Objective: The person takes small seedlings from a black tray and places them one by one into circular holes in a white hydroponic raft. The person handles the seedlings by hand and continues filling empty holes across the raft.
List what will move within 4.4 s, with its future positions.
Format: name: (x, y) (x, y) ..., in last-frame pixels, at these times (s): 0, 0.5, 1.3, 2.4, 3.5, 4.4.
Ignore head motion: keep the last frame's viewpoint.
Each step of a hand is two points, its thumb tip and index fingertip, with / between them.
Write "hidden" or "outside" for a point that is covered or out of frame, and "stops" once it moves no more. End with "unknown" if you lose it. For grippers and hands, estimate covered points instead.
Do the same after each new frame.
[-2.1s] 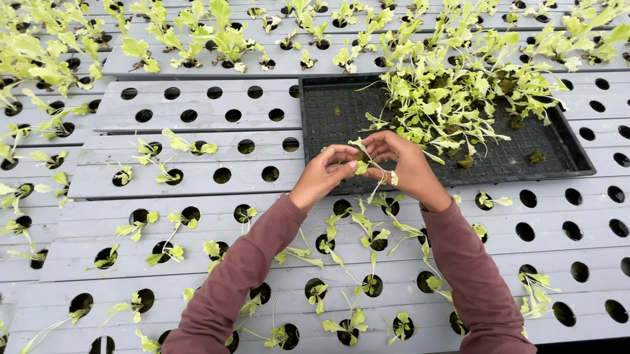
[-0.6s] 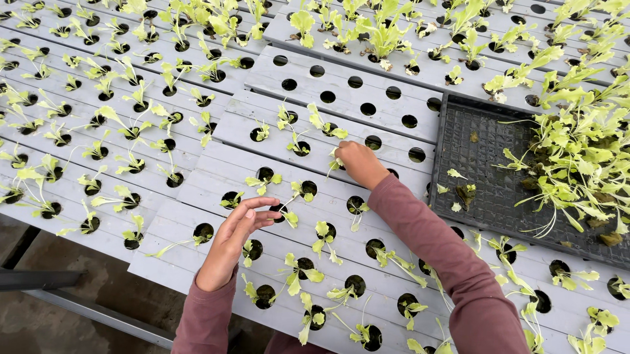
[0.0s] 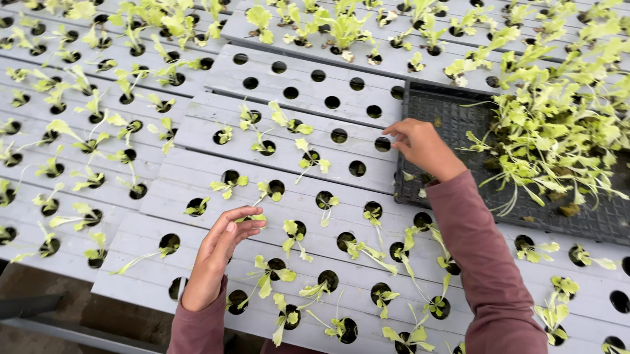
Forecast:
thin lettuce seedling: hidden hidden (447, 119) (331, 134) (336, 138) (336, 138)
tiny seedling with dark plug: (432, 179) (432, 179) (432, 179) (432, 179) (429, 173) (356, 170)
left hand: (234, 224)/(256, 213) (301, 225)/(321, 219) (283, 235)/(303, 225) (234, 245)/(258, 232) (303, 239)/(323, 230) (260, 247)/(282, 234)
right hand: (394, 146)/(384, 136) (499, 131)/(511, 137) (447, 130)/(449, 122) (351, 136)/(339, 138) (425, 183)/(430, 170) (362, 176)/(359, 167)

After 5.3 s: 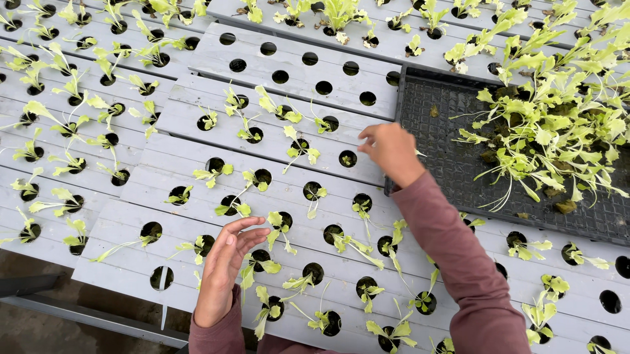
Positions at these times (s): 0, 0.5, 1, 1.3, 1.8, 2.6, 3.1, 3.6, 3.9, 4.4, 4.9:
black plastic tray: (517, 155) (517, 155) (517, 155) (517, 155) (517, 155) (517, 155) (517, 155) (517, 155) (517, 155) (517, 155) (579, 165)
short pale lettuce seedling: hidden hidden hidden (506, 78) (507, 75) (368, 121) (404, 133) (375, 134) (369, 135) (378, 134) (378, 134)
left hand: (232, 236)/(257, 223) (317, 225)/(338, 220) (343, 228)/(361, 225) (341, 227)/(359, 223) (330, 229)/(350, 226) (294, 237)/(317, 231) (299, 236)/(322, 230) (293, 237)/(317, 231) (292, 238)/(317, 230) (290, 237)/(314, 232) (404, 220)/(413, 208)
right hand: (358, 148)/(361, 139) (510, 123)/(509, 116) (495, 96)/(514, 91) (490, 94)/(508, 87) (505, 88)/(515, 66) (388, 136)/(375, 129) (401, 141)/(404, 129) (381, 141)/(373, 128) (389, 133)/(373, 131) (387, 138)/(377, 125) outside

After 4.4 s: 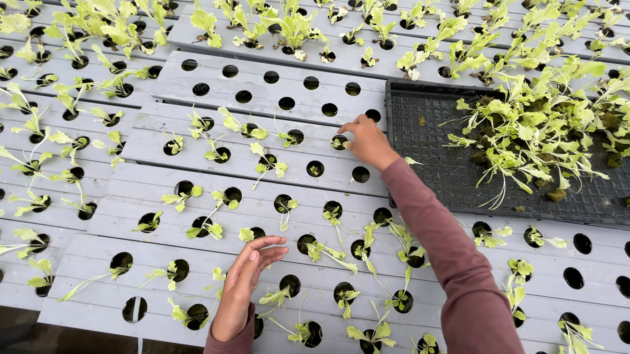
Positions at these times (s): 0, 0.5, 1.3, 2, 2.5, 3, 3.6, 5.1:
black plastic tray: (517, 154) (526, 153) (527, 162) (510, 169) stops
leafy lettuce seedling: hidden hidden hidden hidden hidden hidden (549, 116) (355, 170)
left hand: (255, 251)/(280, 244) (361, 221)/(372, 209) (417, 196)/(417, 182) (436, 230)/(437, 220) (419, 282)/(427, 277) (392, 285)/(402, 278) (395, 286)/(406, 277) (302, 295)/(324, 281)
right hand: (350, 145)/(339, 134) (608, 173)/outside (614, 244)/(609, 236) (572, 130)/(566, 119) (537, 121)/(525, 111) (529, 128)/(524, 114) (543, 127)/(544, 115) (354, 180)/(348, 170)

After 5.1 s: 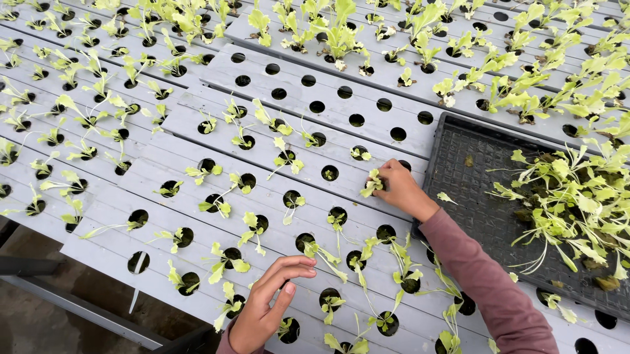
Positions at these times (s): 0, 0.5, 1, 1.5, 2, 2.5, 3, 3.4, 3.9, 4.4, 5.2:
small lettuce seedling: hidden hidden hidden hidden hidden hidden outside outside outside (440, 174) (395, 166)
left hand: (292, 283)/(317, 277) (257, 284)/(283, 275) (250, 284)/(277, 275) (254, 277)/(281, 273) (323, 282)/(342, 285) (362, 298)/(377, 300) (339, 303)/(355, 297) (361, 297)/(377, 295) (381, 297)/(398, 301) (319, 291)/(342, 292) (268, 274)/(295, 275)
right hand: (372, 193)/(368, 182) (373, 193)/(373, 182) (390, 185)/(377, 190) (374, 190)/(380, 189) (498, 193)/(499, 176) outside outside outside outside (426, 183)/(424, 167) (417, 170)/(407, 168)

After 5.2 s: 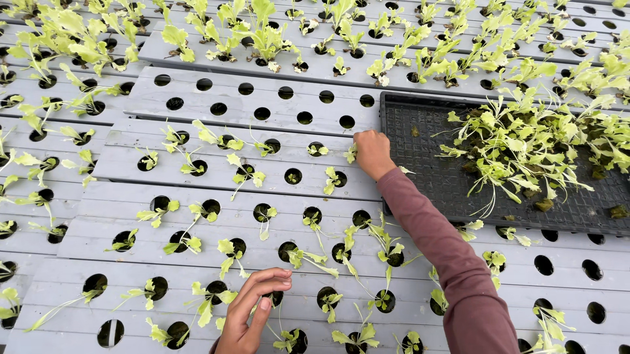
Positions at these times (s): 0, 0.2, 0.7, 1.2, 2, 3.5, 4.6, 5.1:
lettuce seedling with mossy plug: hidden hidden hidden hidden hidden hidden (554, 172) (542, 207)
left hand: (267, 296)/(292, 287) (265, 295)/(291, 288) (267, 296)/(291, 287) (285, 290)/(306, 284) (354, 289)/(368, 287) (438, 292)/(449, 294) (444, 325)/(456, 324) (441, 349)/(454, 344)
right hand: (373, 151)/(364, 152) (371, 151)/(360, 151) (370, 151)/(358, 152) (399, 145)/(381, 131) (568, 185)/(569, 178) (464, 175)/(464, 164) (564, 165)/(566, 162) (537, 219)/(538, 198)

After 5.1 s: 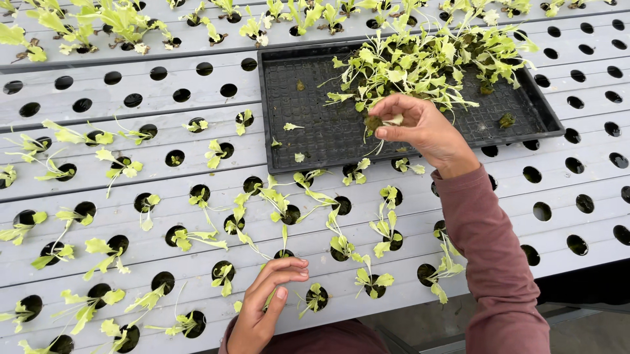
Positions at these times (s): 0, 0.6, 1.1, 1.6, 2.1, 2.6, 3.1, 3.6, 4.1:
lettuce seedling with mossy plug: (379, 123) (300, 216) (265, 257) (373, 261) (477, 236) (508, 236) (500, 266) (490, 268) (515, 267)
left hand: (284, 288)/(309, 281) (269, 265)/(283, 241) (254, 268)/(262, 264) (282, 287)/(302, 276) (353, 264)/(363, 252) (373, 270)/(379, 258) (370, 273)/(379, 264) (361, 274)/(370, 264) (381, 269)/(389, 260)
right hand: (376, 136)/(374, 114) (300, 232)/(289, 203) (260, 270)/(253, 256) (365, 269)/(353, 259) (471, 241)/(460, 229) (493, 241)/(489, 227) (490, 276)/(487, 265) (490, 271)/(477, 270) (486, 156)/(481, 142)

